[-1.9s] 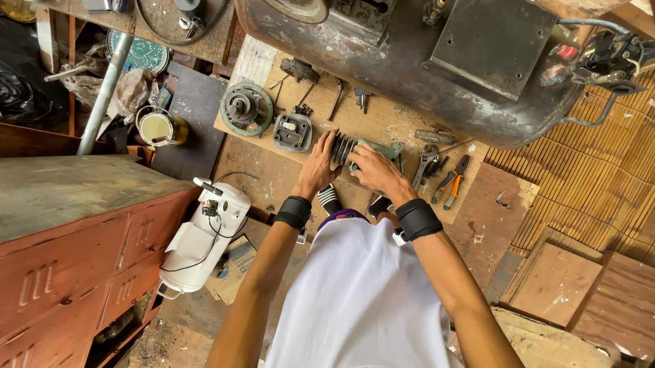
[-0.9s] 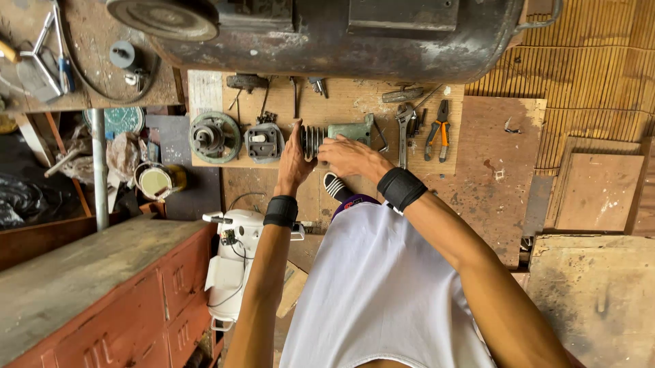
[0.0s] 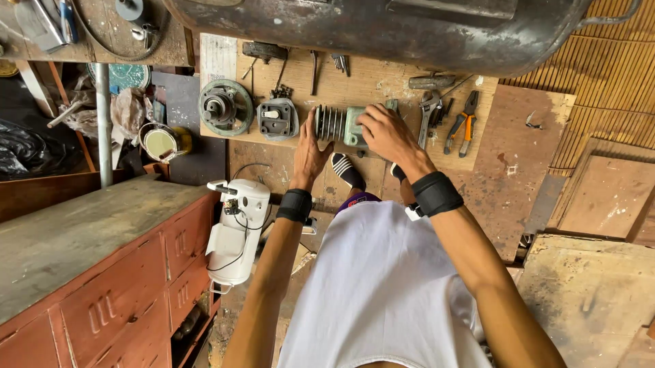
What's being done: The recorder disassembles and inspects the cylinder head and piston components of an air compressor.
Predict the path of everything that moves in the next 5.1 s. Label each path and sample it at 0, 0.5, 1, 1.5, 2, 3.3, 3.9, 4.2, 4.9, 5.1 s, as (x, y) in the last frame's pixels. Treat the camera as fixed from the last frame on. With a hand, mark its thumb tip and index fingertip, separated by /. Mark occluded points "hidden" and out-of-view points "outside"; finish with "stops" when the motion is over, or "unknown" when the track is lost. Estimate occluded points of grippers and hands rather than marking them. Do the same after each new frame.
green compressor crankcase with finned cylinder: (352, 126) (371, 139) (377, 144) (420, 151) (415, 157) hidden hidden hidden hidden hidden
small black bolt: hidden hidden hidden hidden hidden (269, 143) (284, 159) (292, 173) (305, 170) (308, 185)
left hand: (333, 147)/(311, 110) (333, 147)/(317, 107) (330, 148)/(321, 110) (342, 142)/(353, 109) (375, 141)/(389, 100) (316, 166)/(317, 159) (323, 167)/(320, 161) (326, 164)/(322, 157) (306, 175)/(301, 170) (307, 179)/(301, 173)
right hand: (363, 130)/(361, 126) (387, 211)/(382, 201) (422, 205)/(423, 191) (426, 188)/(426, 174) (429, 182)/(426, 170) (320, 153)/(318, 150) (291, 150)/(286, 142) (299, 162)/(293, 157) (310, 148)/(307, 144) (314, 162)/(311, 159)

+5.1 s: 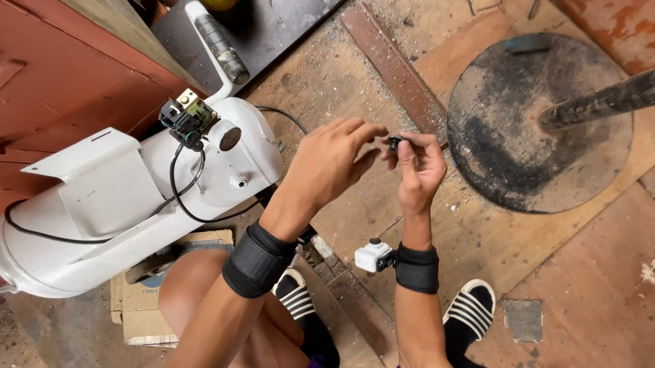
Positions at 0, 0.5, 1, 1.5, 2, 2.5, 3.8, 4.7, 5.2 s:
small black bolt: (395, 143) (402, 140) (504, 121) hidden hidden hidden hidden hidden hidden
left hand: (375, 153)/(378, 131) (390, 164)/(395, 138) (422, 153)/(419, 128) outside unknown
right hand: (406, 144)/(402, 138) (410, 140)/(408, 136) (432, 147)/(430, 128) outside unknown

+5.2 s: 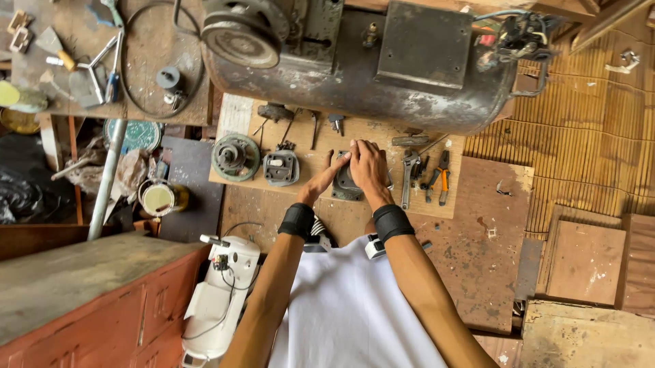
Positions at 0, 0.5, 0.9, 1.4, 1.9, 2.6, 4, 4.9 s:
right hand: (352, 143)/(355, 147) (351, 142)/(353, 148) (342, 147)/(346, 151) (342, 148)/(348, 150) (343, 149)/(349, 152) (342, 148)/(349, 150) (337, 179)/(355, 153) (346, 183)/(360, 162)

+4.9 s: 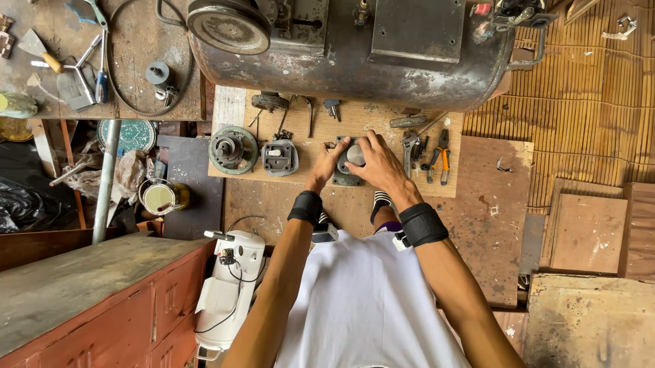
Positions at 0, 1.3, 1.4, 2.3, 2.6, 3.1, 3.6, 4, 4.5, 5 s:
green compressor crankcase with finned cylinder: (350, 165) (355, 165) (355, 165) (373, 172) stops
metal piston with connecting rod: (355, 155) (371, 145) (377, 143) (421, 151) (427, 153) (436, 147) (421, 156) (408, 156) (358, 151) (324, 140)
left hand: (345, 141)/(337, 146) (347, 139)/(338, 148) (349, 140)/(338, 148) (345, 139)/(336, 117) (387, 190)/(360, 137) (378, 181)/(347, 157) (411, 176)/(391, 158) (397, 174)/(379, 160) (367, 171)/(345, 133) (337, 158)/(316, 128)
right hand: (347, 167)/(359, 143) (363, 160)/(372, 139) (368, 157)/(378, 135) (420, 167)/(418, 134) (430, 168)/(425, 138) (443, 159)/(433, 131) (441, 171)/(424, 144) (425, 170)/(408, 138) (367, 162)/(357, 131) (330, 147)/(327, 106)

